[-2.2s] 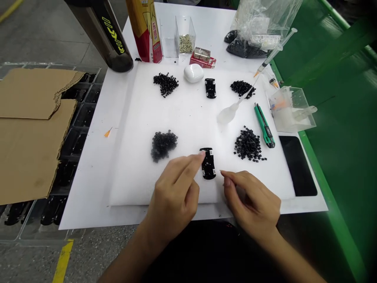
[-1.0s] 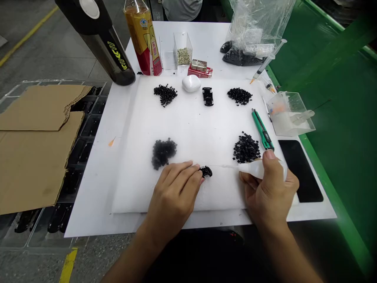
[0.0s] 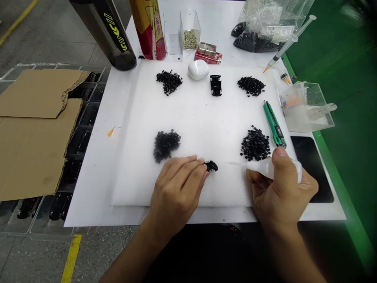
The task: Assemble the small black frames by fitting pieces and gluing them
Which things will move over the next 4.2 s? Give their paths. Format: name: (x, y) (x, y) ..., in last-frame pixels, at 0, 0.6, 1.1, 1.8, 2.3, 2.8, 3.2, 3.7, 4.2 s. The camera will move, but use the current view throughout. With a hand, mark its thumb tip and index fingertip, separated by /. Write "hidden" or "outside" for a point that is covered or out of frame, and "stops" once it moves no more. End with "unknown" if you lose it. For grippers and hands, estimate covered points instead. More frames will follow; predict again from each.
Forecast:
black toy car frame: (207, 167) (211, 164) (200, 170) stops
translucent white glue bottle: (272, 168) (276, 178) (271, 186) hidden hidden hidden hidden (193, 271) (192, 269)
green utility knife: (274, 125) (274, 125) (274, 125) (273, 116) (277, 173) (281, 237) (271, 242) (251, 241) (237, 230)
left hand: (204, 173)/(210, 168) (216, 187)/(220, 176) (235, 208)/(241, 207) (257, 249)/(278, 260) (239, 261)/(236, 274) (218, 256)/(222, 265) (220, 233)/(219, 231) (217, 229)/(220, 227) (215, 229)/(221, 229)
right hand: (273, 149)/(276, 173) (280, 156)/(283, 179) (273, 165)/(277, 188) (271, 121)/(275, 126) unknown

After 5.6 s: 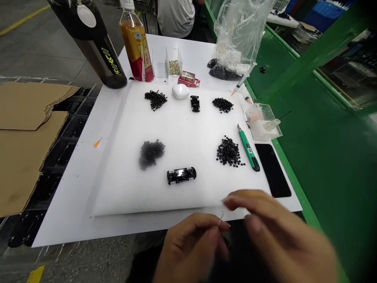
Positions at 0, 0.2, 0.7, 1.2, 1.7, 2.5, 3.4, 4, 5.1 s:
black toy car frame: (181, 175) (181, 175) (181, 175) (181, 175) (189, 174) (189, 172) (189, 172) (186, 175) (189, 178)
translucent white glue bottle: hidden (220, 256) (211, 244) (203, 233) (257, 174) (233, 167) (233, 167) stops
left hand: (223, 227)/(226, 232) (227, 234)/(228, 232) (225, 241)/(226, 239) (189, 223)/(195, 214) (185, 179)/(191, 169) (184, 177)/(189, 171) (184, 177)/(189, 171) (182, 181)/(189, 181) (184, 182)/(188, 181)
right hand: (245, 213)/(232, 202) (220, 227)/(215, 223) (219, 230)/(218, 231) (204, 262)/(198, 225) (257, 159)/(262, 170) (230, 153)/(237, 168) (230, 153)/(237, 169) (233, 157)/(240, 172) (229, 156)/(236, 168)

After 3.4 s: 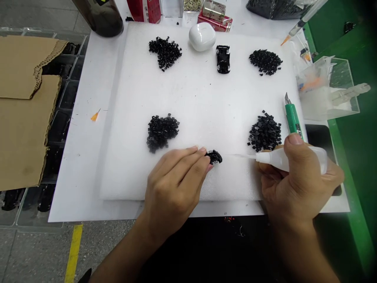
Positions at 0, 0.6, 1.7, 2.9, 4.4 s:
black toy car frame: (210, 158) (205, 161) (209, 166) (205, 162) (205, 158)
translucent white glue bottle: (287, 160) (296, 164) (290, 163) hidden (246, 93)
left hand: (205, 165)/(213, 159) (202, 170)/(211, 171) (205, 171)/(212, 171) (203, 170)/(213, 164) (201, 170)/(209, 157)
right hand: (283, 137)/(287, 161) (287, 144)/(294, 166) (278, 142)/(283, 158) unknown

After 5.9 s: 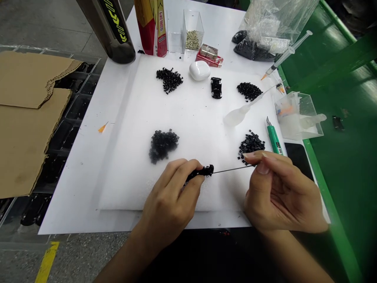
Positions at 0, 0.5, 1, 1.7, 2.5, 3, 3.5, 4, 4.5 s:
black toy car frame: (200, 171) (200, 173) (202, 173) (209, 184) outside outside stops
black toy car frame: (338, 123) (338, 123) (338, 123) (338, 123) (338, 123) outside outside (215, 176) (207, 172)
thin metal rod: (236, 169) (235, 169) (278, 144) (343, 106) stops
left hand: (196, 181)/(205, 178) (197, 181)/(205, 178) (208, 185)/(216, 174) (180, 179)/(194, 168) (177, 174)/(183, 162) unknown

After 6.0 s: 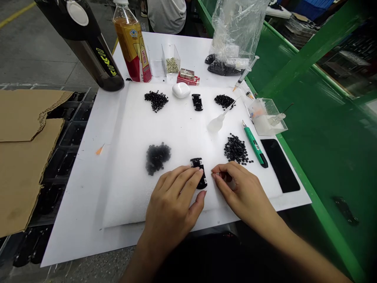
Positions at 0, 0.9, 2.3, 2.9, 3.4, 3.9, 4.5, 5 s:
tiny black plastic piece: hidden hidden (161, 171) (213, 173) (216, 176) (213, 184) hidden hidden
left hand: (201, 188)/(205, 171) (187, 187)/(202, 175) (163, 210)/(181, 206) (167, 202)/(186, 197) (173, 197)/(188, 192) (178, 188)/(192, 173) (184, 185)/(193, 166) (185, 185)/(194, 168)
right hand: (216, 174)/(213, 176) (215, 190)/(209, 188) (169, 172)/(163, 173) (213, 176)/(217, 175) (223, 176)/(221, 175) (218, 186)/(216, 188) (208, 190)/(199, 187) (210, 198)/(197, 190)

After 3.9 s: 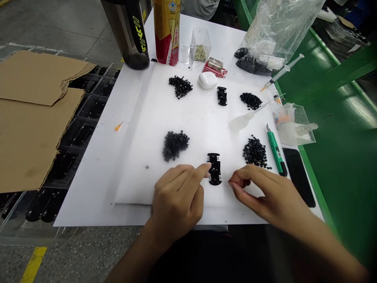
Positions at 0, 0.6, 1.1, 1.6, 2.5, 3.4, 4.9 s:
black toy car frame: (214, 169) (214, 166) (214, 168) (215, 169) (205, 178) (212, 175) (208, 180)
translucent white glue bottle: (240, 122) (240, 122) (240, 122) (240, 122) (288, 177) (275, 181) (279, 184)
left hand: (194, 179)/(213, 165) (200, 176)/(213, 159) (201, 177)/(214, 161) (197, 176)/(231, 164) (202, 184)/(223, 179) (207, 181)/(217, 176) (207, 184)/(215, 187)
right hand: (234, 184)/(233, 186) (221, 187)/(213, 181) (222, 195)/(212, 184) (260, 140)/(281, 119) (292, 162)/(294, 178) (272, 166)/(274, 184) (271, 167)/(279, 183)

